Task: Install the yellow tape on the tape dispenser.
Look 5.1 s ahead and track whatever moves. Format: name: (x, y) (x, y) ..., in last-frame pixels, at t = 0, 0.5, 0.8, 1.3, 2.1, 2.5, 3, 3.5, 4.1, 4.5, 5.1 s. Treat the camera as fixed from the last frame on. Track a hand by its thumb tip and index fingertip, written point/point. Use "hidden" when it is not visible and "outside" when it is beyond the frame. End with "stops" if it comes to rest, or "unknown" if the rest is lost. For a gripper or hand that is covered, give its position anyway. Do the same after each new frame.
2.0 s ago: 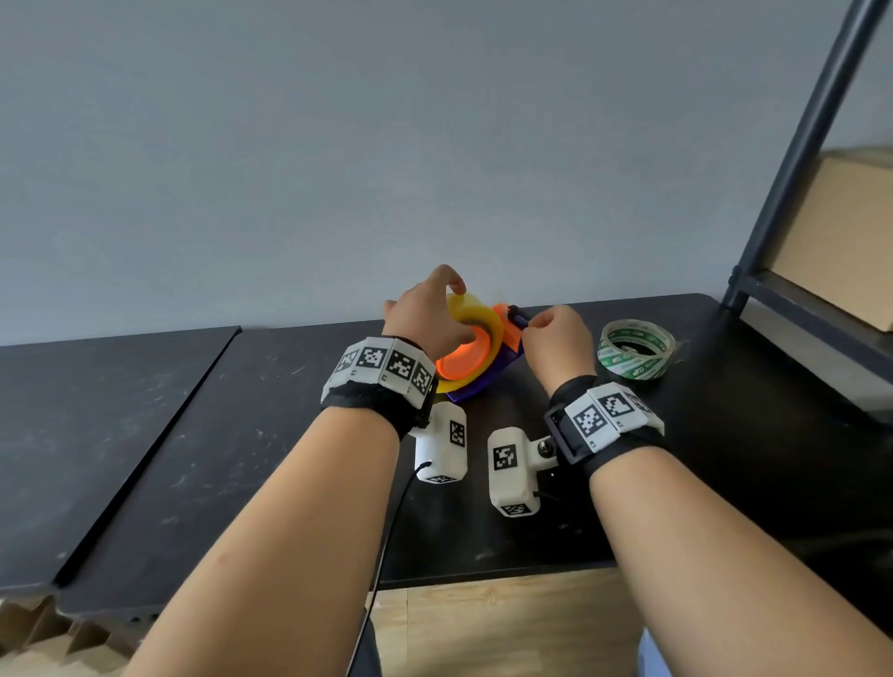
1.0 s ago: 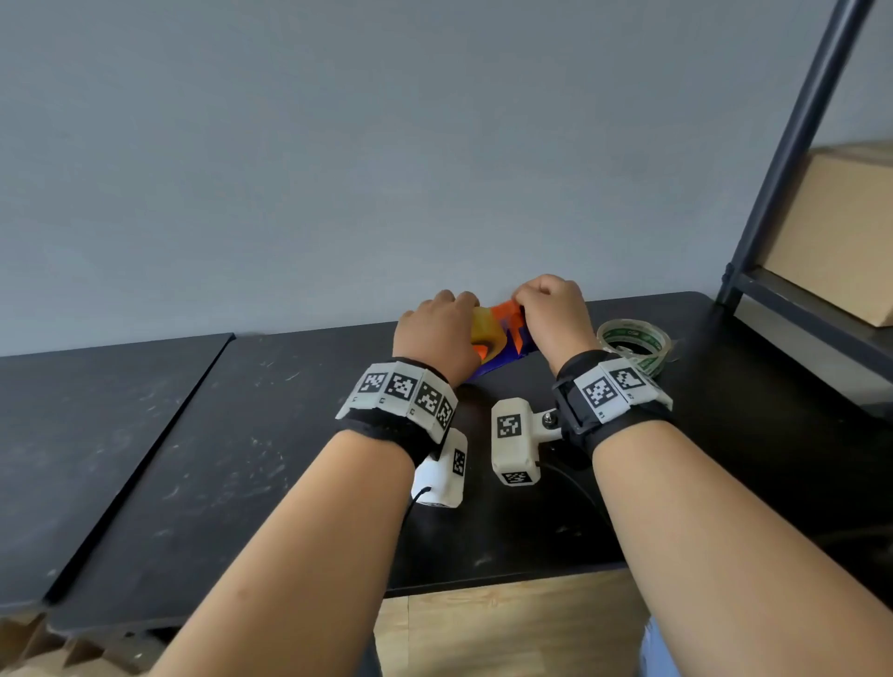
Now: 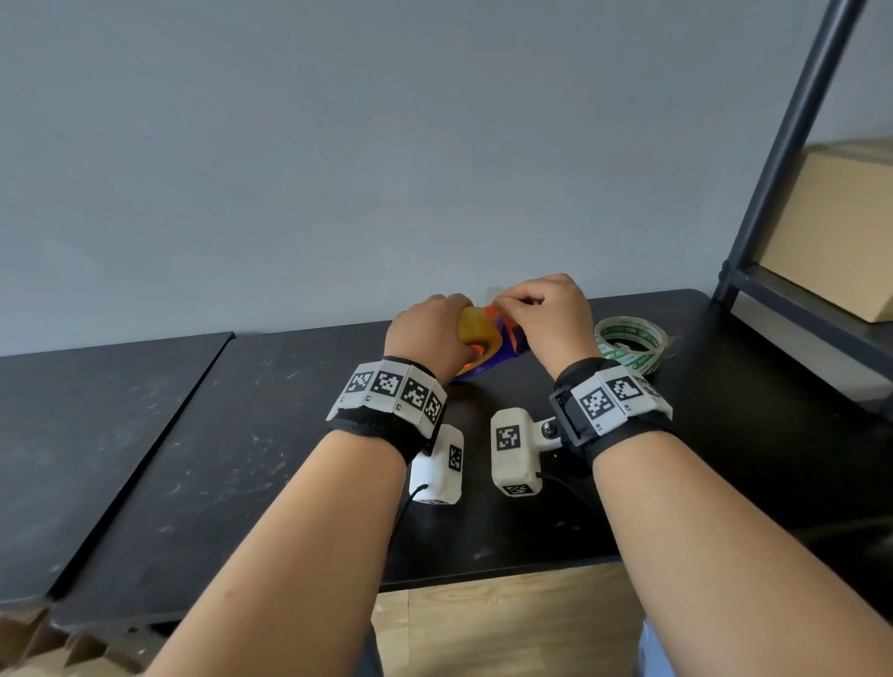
orange and blue tape dispenser: (497, 342) (497, 334) (500, 330) (507, 335) (500, 322) (499, 324) (488, 328) (487, 327) (481, 325) stops
yellow tape roll: (477, 335) (478, 333) (479, 334) (485, 336) (476, 337) (470, 338) (461, 346) (461, 346) (454, 352) stops
left hand: (481, 348)/(471, 321) (478, 344)/(468, 313) (481, 337)/(467, 310) (486, 343)/(471, 315) (476, 339)/(469, 300) (484, 332)/(473, 312) (469, 351)/(466, 303) (473, 349)/(467, 300) (469, 347)/(459, 303) (466, 346)/(464, 298) (453, 324)/(462, 275)
right hand: (501, 296)/(497, 303) (509, 292)/(504, 298) (521, 310)/(528, 310) (537, 308)/(542, 307) (541, 283)/(547, 279) (533, 294)/(536, 291) (530, 303)/(520, 300) (538, 296)/(527, 283) (517, 357)/(496, 316) (490, 375)/(480, 330) (477, 370)/(476, 338)

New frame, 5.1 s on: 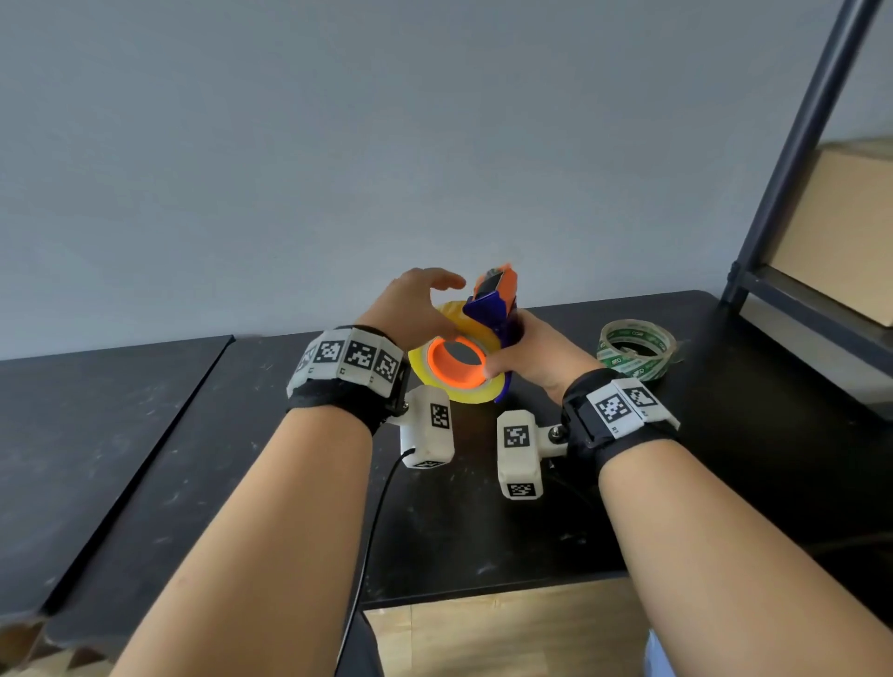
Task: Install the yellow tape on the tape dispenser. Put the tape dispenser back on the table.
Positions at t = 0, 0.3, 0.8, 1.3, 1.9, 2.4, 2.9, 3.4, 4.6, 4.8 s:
orange and blue tape dispenser: (481, 328) (485, 327) (476, 319) (466, 316) (470, 311) (473, 312) (470, 315) (443, 316) (452, 358) (452, 358)
yellow tape roll: (458, 357) (465, 355) (461, 353) (470, 370) (474, 365) (478, 368) (477, 363) hidden (491, 350) (491, 350)
left hand: (456, 330)/(464, 278) (502, 250)/(484, 243) (468, 253)/(470, 254) (426, 245)/(434, 249) (432, 241)/(438, 245) (437, 258)/(441, 262) (395, 241)/(411, 246) (372, 263)/(389, 265) (469, 315)/(475, 320) (511, 322)/(524, 326)
right hand: (480, 376)/(479, 344) (484, 368)/(489, 349) (467, 362)/(483, 337) (432, 324)/(477, 321) (442, 325)/(485, 315) (443, 315)/(482, 311) (444, 297)/(486, 308) (456, 326)/(470, 305) (471, 301)/(468, 299) (517, 305)/(512, 311)

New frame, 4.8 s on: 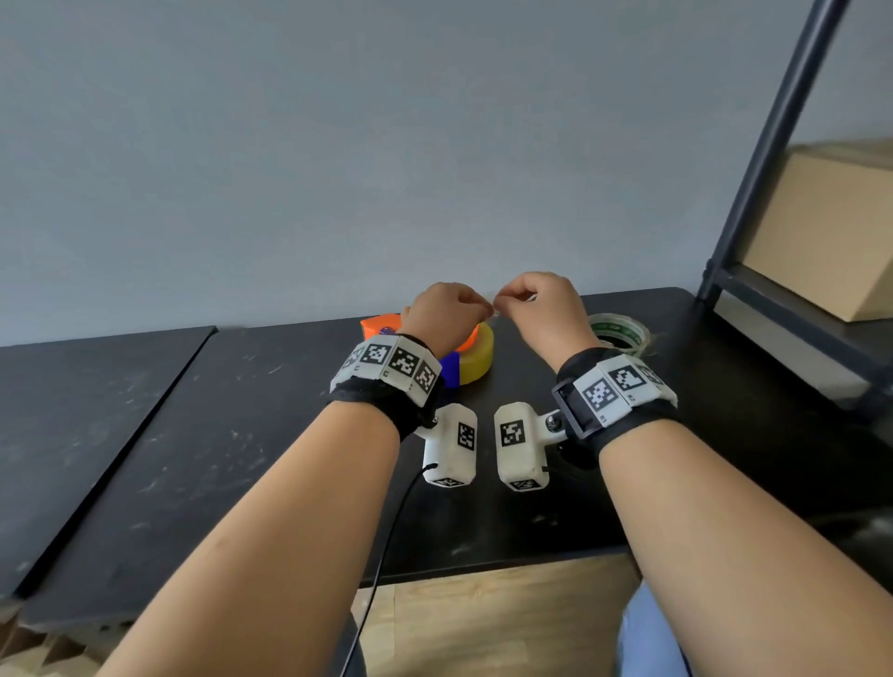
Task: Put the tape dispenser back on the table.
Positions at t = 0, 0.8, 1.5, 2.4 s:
green and white tape roll: (618, 338) (617, 341) (615, 339) (555, 342)
left hand: (491, 313)/(504, 317) (567, 348)/(593, 329) (569, 354)/(604, 347) (481, 342)/(471, 335)
right hand: (497, 297)/(492, 303) (618, 340)/(628, 344) (613, 342)/(628, 341) (554, 351)/(552, 351)

